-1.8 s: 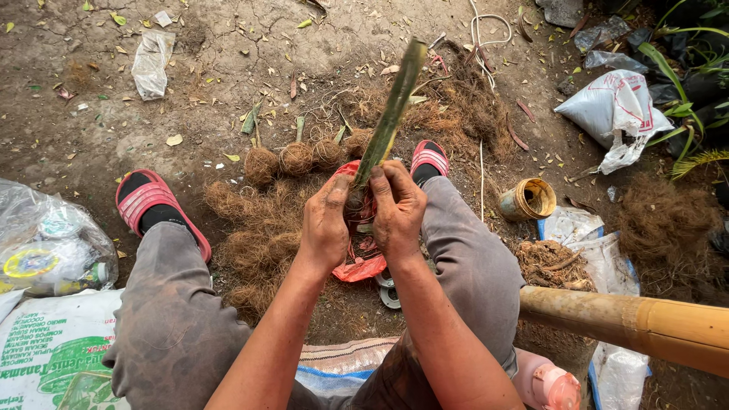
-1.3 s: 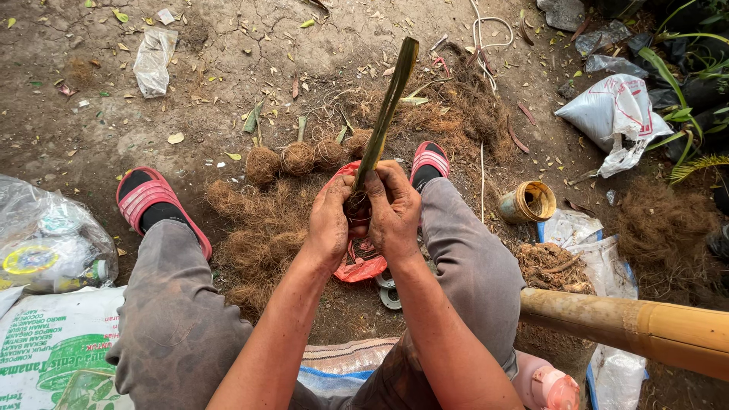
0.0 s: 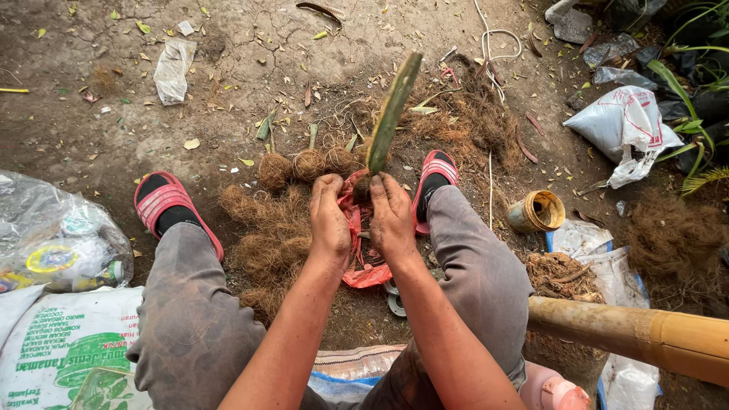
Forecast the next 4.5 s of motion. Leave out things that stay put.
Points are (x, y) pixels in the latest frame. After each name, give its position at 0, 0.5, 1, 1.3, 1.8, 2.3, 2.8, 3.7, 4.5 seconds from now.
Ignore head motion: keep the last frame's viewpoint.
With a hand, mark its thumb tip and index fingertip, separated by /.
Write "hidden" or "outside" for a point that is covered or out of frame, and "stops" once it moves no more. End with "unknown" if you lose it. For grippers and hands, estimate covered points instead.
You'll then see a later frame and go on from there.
snake plant cutting with soil ball: (387, 123) (355, 141) (339, 122) (350, 119) (364, 133) (364, 129) (364, 132) (368, 133) (337, 151)
left hand: (334, 180)/(344, 181) (352, 184)/(348, 174) (350, 180)/(359, 182) (356, 182)/(362, 182) (337, 177)/(346, 175) (339, 178)/(352, 179) (341, 180)/(354, 180) (364, 183)/(368, 170) (372, 192)/(352, 185)
right hand: (375, 179)/(359, 177) (375, 181)/(357, 179) (382, 181)/(387, 165) (371, 182)/(357, 176) (359, 187)/(359, 191) (366, 186)/(367, 181) (383, 176)/(376, 166) (390, 176)/(372, 179) (389, 179)/(365, 182)

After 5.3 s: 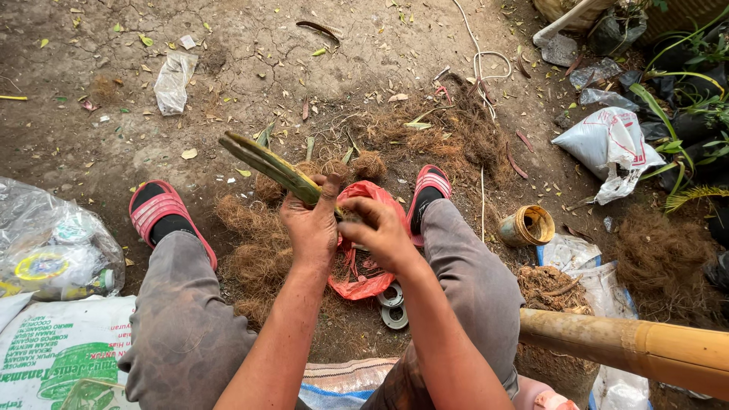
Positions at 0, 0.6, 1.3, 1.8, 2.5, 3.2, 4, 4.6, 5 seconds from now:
snake plant cutting with soil ball: (287, 178) (314, 158) (328, 149) (335, 144) (321, 157) (317, 162) (332, 156) (360, 149) (354, 136)
left hand: (332, 183)/(326, 183) (347, 187)/(350, 175) (337, 179)/(340, 170) (342, 182)/(337, 175) (342, 184)/(332, 178) (350, 186)/(349, 177) (357, 191)/(359, 174) (359, 199)/(360, 185) (357, 197)/(347, 178)
right hand: (341, 226)/(336, 209) (373, 193)/(353, 205) (344, 214)/(355, 205) (343, 218)/(350, 200) (345, 210)/(354, 192) (349, 217)/(360, 200) (354, 208)/(357, 203) (369, 198)/(359, 181) (361, 213)/(371, 174)

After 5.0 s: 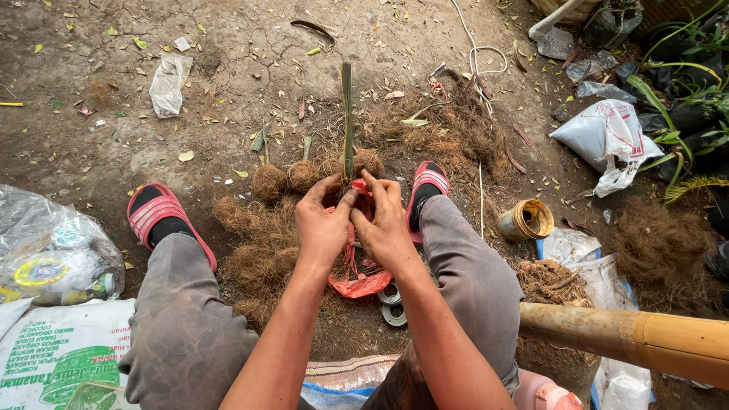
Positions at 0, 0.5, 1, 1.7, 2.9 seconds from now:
snake plant cutting with soil ball: (347, 134) (346, 136) (322, 133) (347, 131) (391, 155)
left hand: (352, 195)/(342, 177) (354, 191)/(339, 174) (338, 181)/(350, 174) (332, 186)/(342, 185) (374, 211)/(357, 193)
right hand: (357, 211)/(365, 171) (343, 210)/(342, 198) (345, 208)/(346, 175) (355, 220)/(350, 179) (380, 185)/(363, 184)

